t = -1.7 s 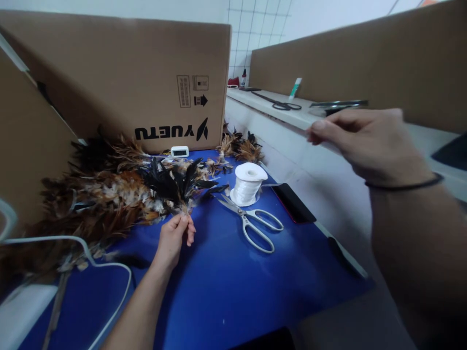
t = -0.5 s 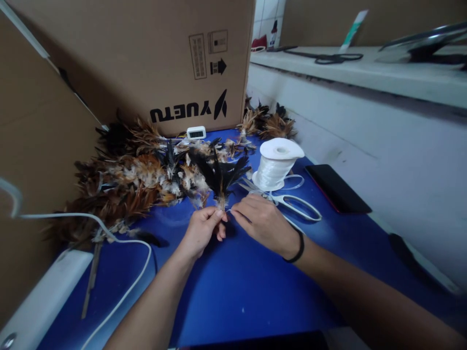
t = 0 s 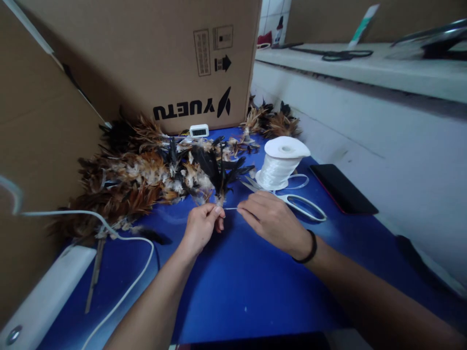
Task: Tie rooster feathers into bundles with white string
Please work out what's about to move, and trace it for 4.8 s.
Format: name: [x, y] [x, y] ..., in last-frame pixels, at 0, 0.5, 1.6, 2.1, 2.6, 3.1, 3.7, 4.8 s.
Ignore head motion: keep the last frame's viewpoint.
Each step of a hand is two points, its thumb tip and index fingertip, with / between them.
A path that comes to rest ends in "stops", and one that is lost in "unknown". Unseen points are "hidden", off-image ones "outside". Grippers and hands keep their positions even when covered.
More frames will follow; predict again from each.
black feather bundle: [220, 178] [241, 189] [223, 176] [230, 179] [236, 179] [240, 181] [242, 180] [235, 180]
white string: [230, 208] [232, 213] [242, 225] [253, 240] [225, 212] [224, 209] [227, 207] [229, 214]
left hand: [222, 207]/[224, 217] [209, 217]/[217, 222] [223, 213]/[221, 234] [227, 218]/[224, 232] [222, 212]/[224, 229] [215, 217]/[217, 216] [219, 218]/[222, 214] [228, 207]/[226, 217]
right hand: [241, 209]/[240, 213] [252, 213]/[259, 226] [268, 238]/[262, 246] [231, 211]/[236, 214] [234, 214]/[227, 219] [226, 208]/[223, 215] [226, 208]/[228, 213] [229, 207]/[233, 213]

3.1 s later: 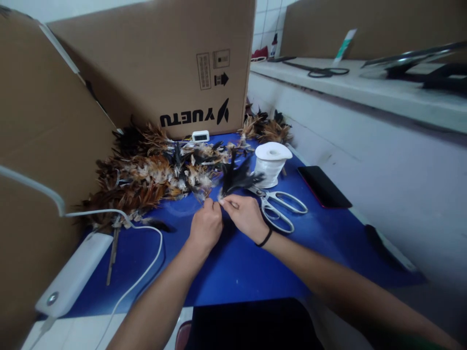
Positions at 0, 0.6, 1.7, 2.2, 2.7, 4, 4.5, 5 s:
black feather bundle: [235, 179] [237, 178] [230, 178] [227, 179] [225, 178] [218, 191] [217, 190] [224, 193]
white string: [221, 202] [224, 201] [225, 205] [225, 203] [242, 223] [231, 212] [235, 209] [233, 206]
left hand: [214, 209]/[216, 210] [217, 209]/[220, 208] [225, 200]/[223, 209] [222, 206]/[225, 207] [225, 205]/[227, 208] [234, 212]/[225, 211] [236, 213]/[230, 213] [238, 212]/[230, 214]
right hand: [223, 201]/[221, 207] [223, 200]/[225, 205] [225, 199]/[228, 205] [225, 202]/[226, 206] [227, 204]/[227, 208] [236, 208]/[231, 212] [243, 205]/[235, 205] [244, 199]/[238, 205]

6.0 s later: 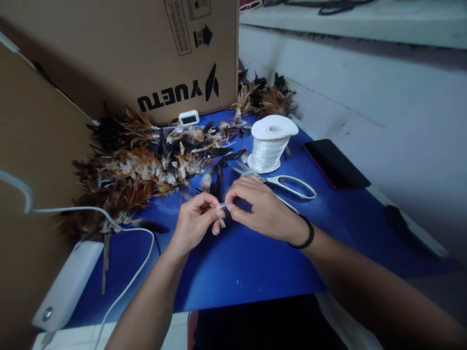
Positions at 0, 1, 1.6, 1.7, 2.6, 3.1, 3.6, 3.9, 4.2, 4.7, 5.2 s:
black feather bundle: [215, 186] [215, 185] [207, 185] [206, 185] [196, 181] [210, 173] [215, 170] [212, 168] [209, 167] [219, 171] [226, 173]
white string: [223, 205] [220, 201] [219, 203] [218, 203] [217, 204] [219, 203] [226, 224] [225, 225] [227, 228] [226, 231] [219, 229]
left hand: [226, 209]/[218, 210] [224, 209]/[218, 210] [223, 211]/[213, 212] [222, 210]/[212, 212] [216, 209]/[210, 212] [214, 209]/[212, 213] [217, 210]/[215, 215] [218, 210]/[216, 218] [217, 215]/[210, 220] [218, 212]/[217, 222] [214, 210]/[209, 213]
right hand: [231, 203]/[230, 208] [227, 207]/[230, 212] [228, 210]/[228, 214] [228, 210]/[227, 215] [224, 198]/[219, 190] [249, 169]/[223, 188] [220, 201]/[218, 199] [221, 200]/[216, 201] [222, 200]/[218, 204] [224, 203]/[222, 206] [223, 201]/[225, 205]

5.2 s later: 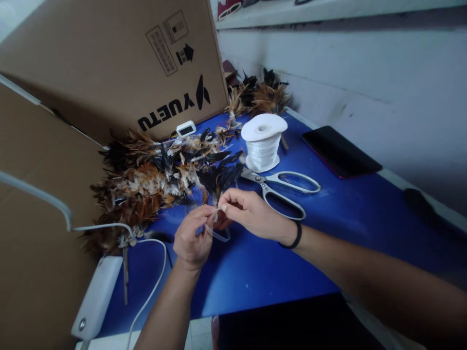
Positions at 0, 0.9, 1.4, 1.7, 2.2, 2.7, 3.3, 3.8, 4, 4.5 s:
black feather bundle: [219, 181] [226, 171] [206, 171] [189, 174] [181, 178] [181, 176] [176, 175] [194, 174] [191, 177] [178, 174]
silver scissors: [268, 183] [268, 183] [268, 183] [268, 183] [268, 183] [270, 196] [275, 236] [215, 212] [221, 203] [248, 179]
white string: [218, 235] [208, 228] [210, 225] [210, 218] [216, 208] [212, 206] [211, 200] [208, 216] [214, 212] [219, 207]
left hand: [213, 217]/[207, 221] [207, 205]/[202, 201] [215, 207]/[215, 207] [205, 200]/[201, 200] [204, 199]/[203, 199] [198, 198]/[201, 199] [196, 198]/[198, 201] [211, 203]/[209, 203] [218, 208]/[214, 204] [194, 197]/[193, 199]
right hand: [219, 208]/[222, 212] [223, 206]/[221, 208] [222, 206]/[217, 209] [234, 196]/[230, 198] [291, 202]/[283, 191] [296, 207]/[286, 190] [299, 270]/[267, 225] [210, 228]/[218, 202] [215, 217]/[223, 197] [239, 193]/[249, 172]

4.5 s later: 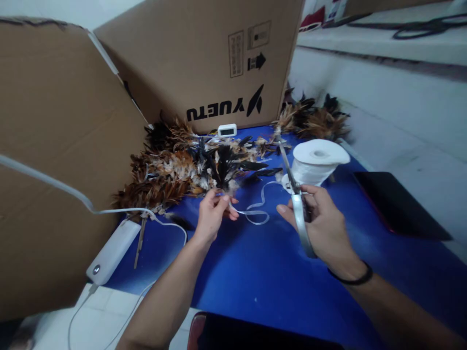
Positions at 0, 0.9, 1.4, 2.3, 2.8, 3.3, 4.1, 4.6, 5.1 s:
black feather bundle: [222, 169] [201, 167] [195, 175] [201, 175] [204, 173] [204, 173] [217, 174] [245, 186] [268, 183]
silver scissors: [296, 196] [263, 229] [257, 230] [264, 219] [268, 213] [266, 222] [292, 224] [304, 230] [304, 230]
white string: [252, 213] [231, 213] [246, 193] [247, 195] [247, 196] [246, 199] [233, 222] [232, 231] [232, 231]
left hand: [232, 195]/[227, 196] [215, 188]/[210, 190] [214, 191]/[208, 191] [227, 195]/[219, 198] [232, 198]/[224, 199] [231, 198]/[224, 199] [233, 197]/[227, 201] [244, 211]/[241, 212] [237, 204]/[233, 191]
right hand: [278, 207]/[293, 190] [271, 247]/[254, 242] [260, 244]/[248, 248] [260, 236]/[255, 242] [262, 229]/[262, 238] [256, 238]/[261, 246] [310, 236]/[292, 221] [248, 216]/[244, 211] [252, 202]/[254, 208]

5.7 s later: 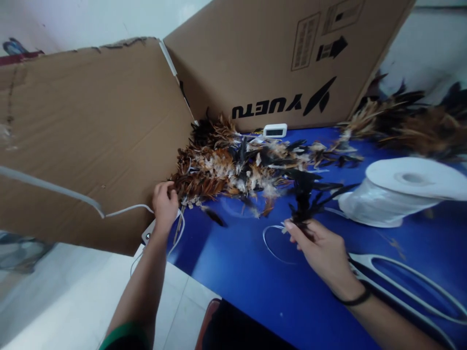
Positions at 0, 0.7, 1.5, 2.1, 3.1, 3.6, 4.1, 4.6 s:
black feather bundle: [311, 200] [302, 202] [299, 202] [251, 209] [238, 194] [239, 191] [234, 185] [225, 176]
left hand: [173, 191]/[174, 184] [183, 206]/[179, 206] [202, 202]/[198, 199] [187, 209]/[183, 206] [203, 194]/[197, 183] unknown

